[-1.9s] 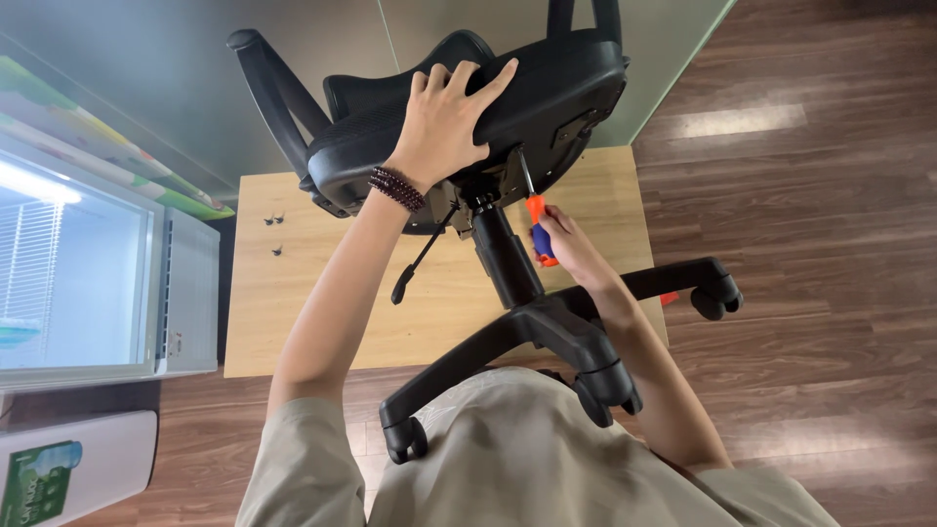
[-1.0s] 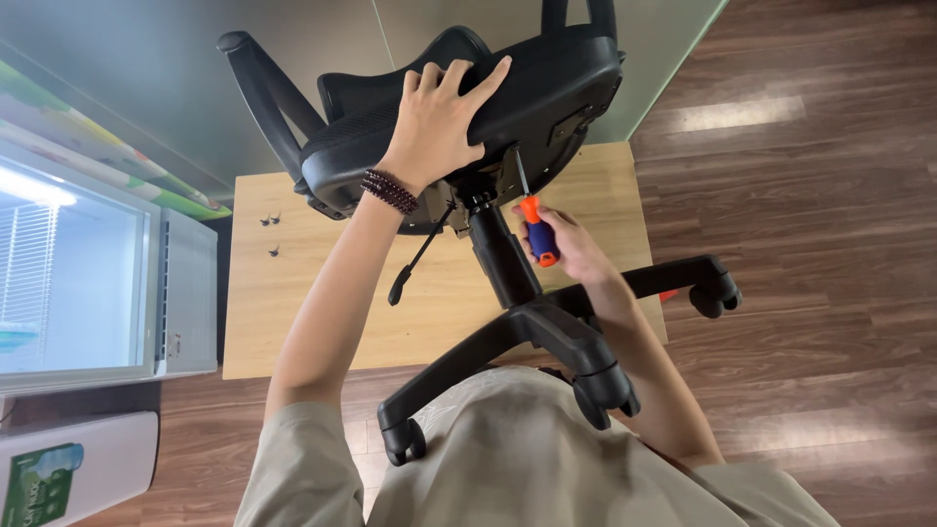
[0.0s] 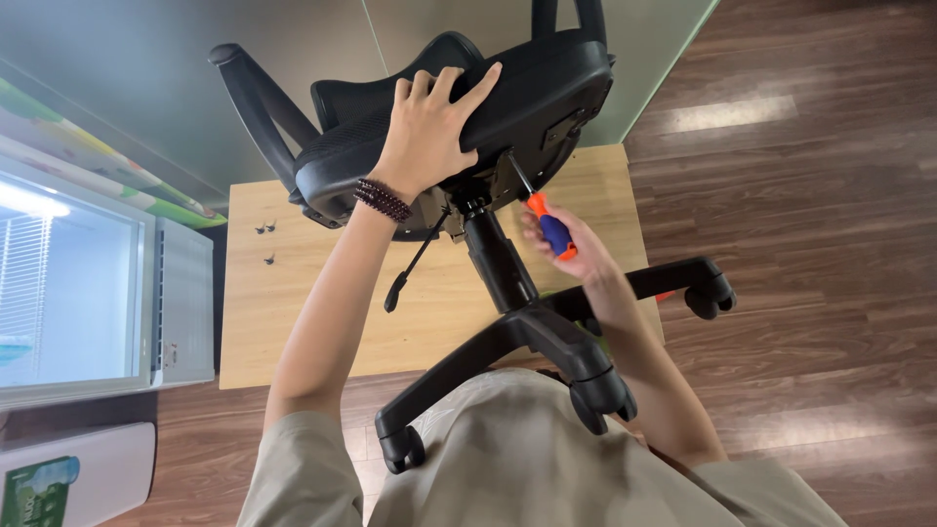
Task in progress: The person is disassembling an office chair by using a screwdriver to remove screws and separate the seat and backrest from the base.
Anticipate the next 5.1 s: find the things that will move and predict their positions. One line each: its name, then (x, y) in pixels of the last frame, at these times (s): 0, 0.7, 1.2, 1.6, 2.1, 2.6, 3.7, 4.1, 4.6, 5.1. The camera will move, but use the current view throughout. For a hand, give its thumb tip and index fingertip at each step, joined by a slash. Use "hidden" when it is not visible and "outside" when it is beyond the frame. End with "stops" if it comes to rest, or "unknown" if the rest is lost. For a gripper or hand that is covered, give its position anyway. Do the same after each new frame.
orange and blue screwdriver: (540, 209) (526, 217) stops
right hand: (543, 205)/(524, 210) (530, 210)/(521, 207) (528, 197)/(503, 220) (521, 216)/(511, 222) (518, 205)/(502, 219) (525, 215)/(513, 218) (528, 219)/(505, 219) (526, 210)/(501, 221) (520, 216)/(502, 227) (532, 210)/(511, 220)

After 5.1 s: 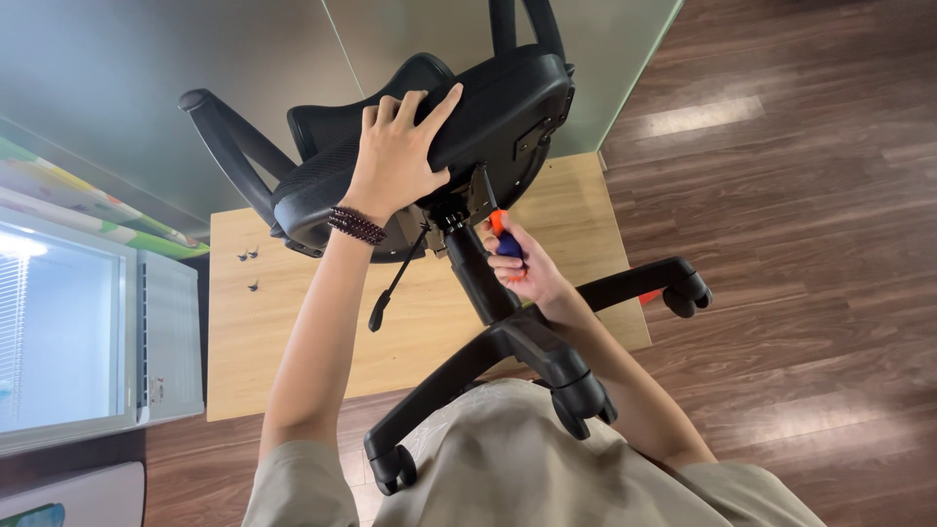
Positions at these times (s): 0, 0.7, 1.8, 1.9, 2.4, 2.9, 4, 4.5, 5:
orange and blue screwdriver: (499, 224) (502, 228) (500, 225) (508, 220) (504, 227) (517, 219) (514, 225) (517, 226) (509, 226)
right hand: (509, 217)/(490, 228) (509, 219)/(482, 224) (509, 217)/(489, 232) (501, 222)/(495, 234) (511, 220)/(496, 229) (511, 219)/(525, 225) (519, 232)/(497, 233) (511, 232)/(521, 226) (517, 222)/(497, 225)

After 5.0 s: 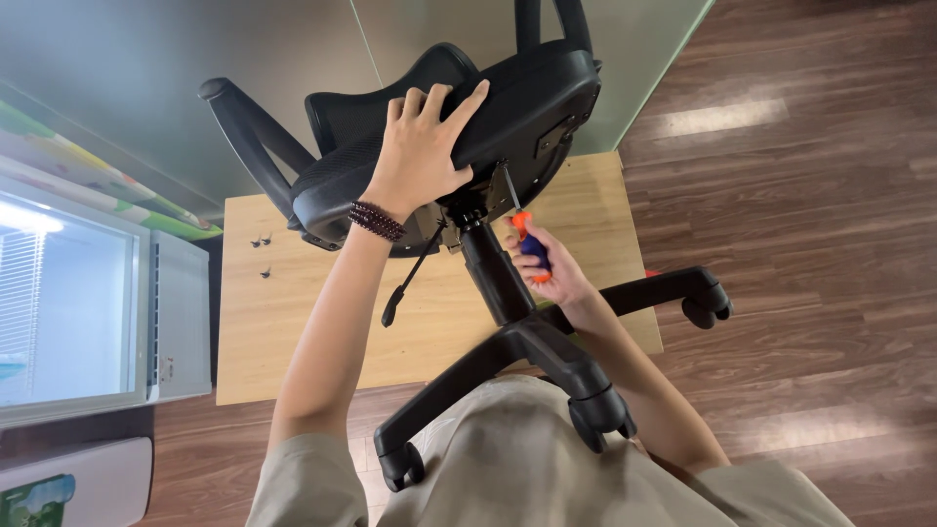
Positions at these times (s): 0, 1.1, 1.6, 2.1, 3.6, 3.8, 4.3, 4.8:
right hand: (531, 221)/(511, 223) (534, 217)/(521, 238) (532, 227)/(508, 228) (520, 228)/(528, 232) (535, 227)/(511, 228) (521, 229)/(509, 236) (545, 220)/(523, 220) (538, 223)/(524, 225)

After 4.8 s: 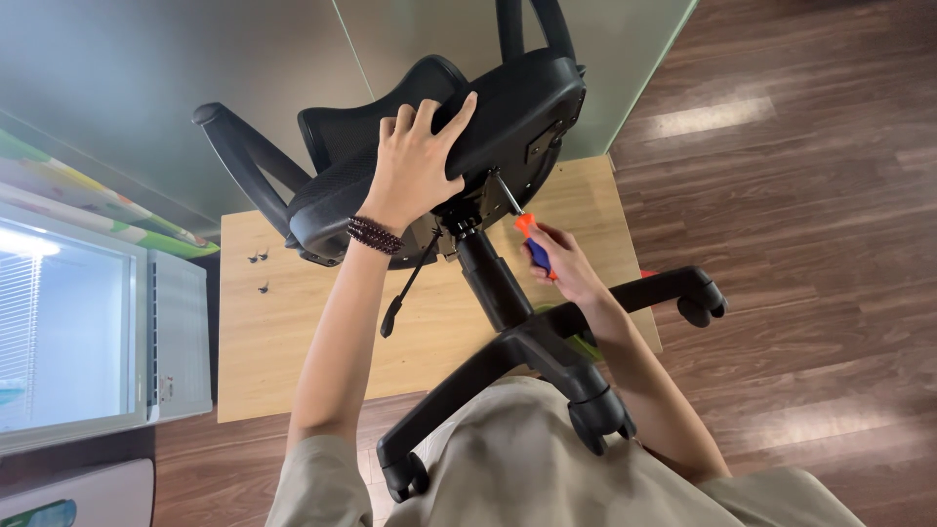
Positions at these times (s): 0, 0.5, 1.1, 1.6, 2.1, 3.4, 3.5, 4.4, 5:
orange and blue screwdriver: (527, 225) (520, 231) (529, 222) (530, 221) (530, 223) (536, 225) (539, 229) (522, 186) (540, 201)
right hand: (532, 226)/(518, 229) (531, 230)/(513, 231) (525, 227)/(537, 211) (520, 232)/(520, 231) (549, 217)/(535, 228) (530, 234)/(542, 232) (533, 236)/(545, 233) (489, 179)/(496, 184) (515, 197)/(516, 196)

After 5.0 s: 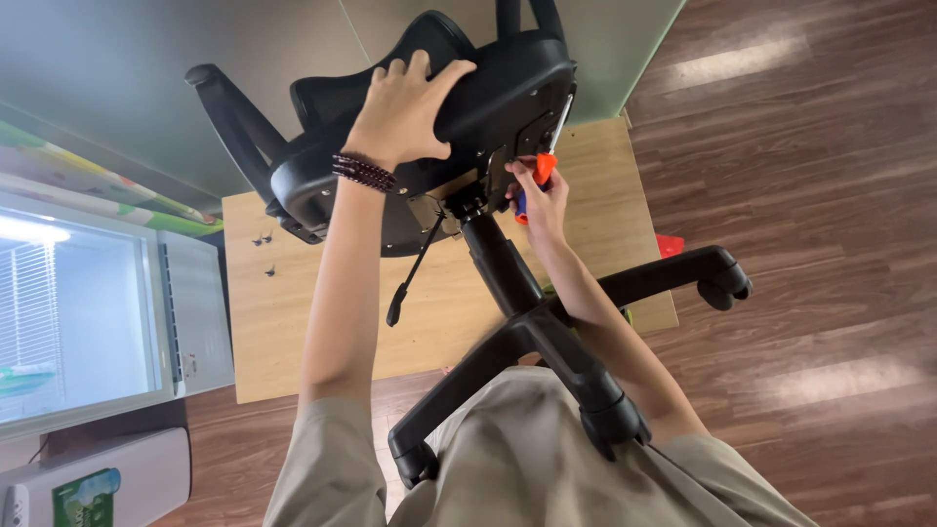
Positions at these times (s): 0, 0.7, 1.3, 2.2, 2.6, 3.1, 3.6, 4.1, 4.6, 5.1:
orange and blue screwdriver: (545, 167) (554, 147) (524, 144) (504, 88) (490, 109) (496, 123) (484, 115) (492, 119) (498, 118) (520, 125)
black wheeled chair base with gas column: (533, 319) (536, 311) (543, 311) (537, 308) (535, 306) (534, 305) (538, 304) (535, 300) (532, 304) (527, 304)
small black screw: (508, 165) (498, 150) (480, 145) (474, 155) (468, 159) (465, 161) (475, 163) (443, 199) (245, 268) (269, 259)
left hand: (442, 149)/(467, 64) (463, 146)/(470, 94) (480, 147)/(473, 135) (481, 162)/(475, 148) (481, 158)/(472, 146) (475, 164)/(465, 155) (486, 166)/(482, 156) (462, 199)/(453, 193) (287, 259)/(284, 257) (310, 272)/(305, 269)
right hand: (519, 163)/(520, 162) (512, 158)/(521, 142) (482, 154)/(489, 142) (485, 80)/(488, 52) (484, 126)/(473, 77) (481, 145)/(464, 91) (492, 148)/(477, 89) (499, 142)/(476, 88) (498, 145)/(482, 92) (513, 150)/(503, 102)

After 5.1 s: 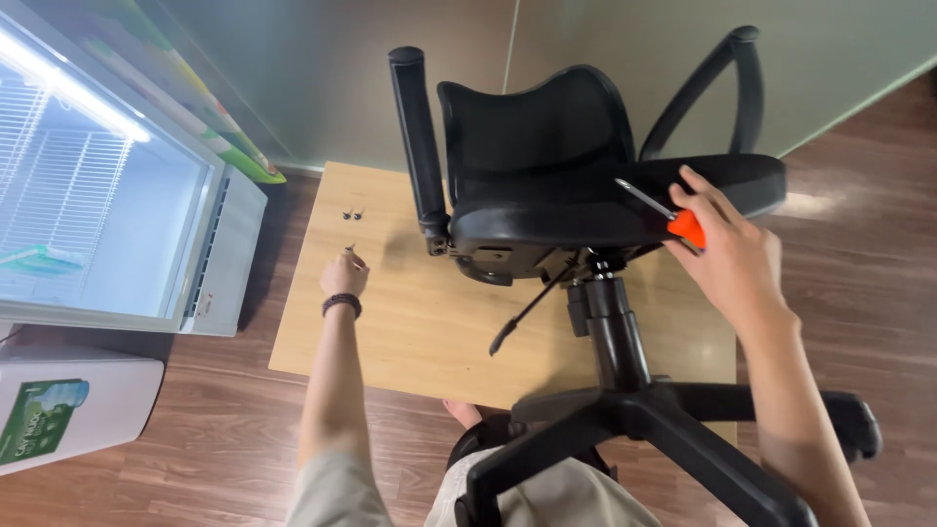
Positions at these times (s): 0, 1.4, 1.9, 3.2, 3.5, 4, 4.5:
orange and blue screwdriver: (684, 225) (693, 241) (701, 235) (684, 255) (643, 289) (607, 255) (608, 245)
black chair seat with backrest and armrests: (593, 198) (601, 206) (605, 204) (613, 194) (614, 190) (620, 195) (624, 198)
left hand: (368, 265)/(363, 260) (380, 268)/(365, 254) (372, 271)/(362, 262) (561, 225)/(599, 148) (563, 220)/(602, 148) (568, 225)/(604, 157) (568, 223)/(601, 158)
right hand: (665, 244)/(677, 198) (678, 258)/(692, 211) (684, 254)/(695, 210) (660, 258)/(683, 234) (630, 289)/(641, 267) (596, 258)/(608, 232) (602, 256)/(612, 232)

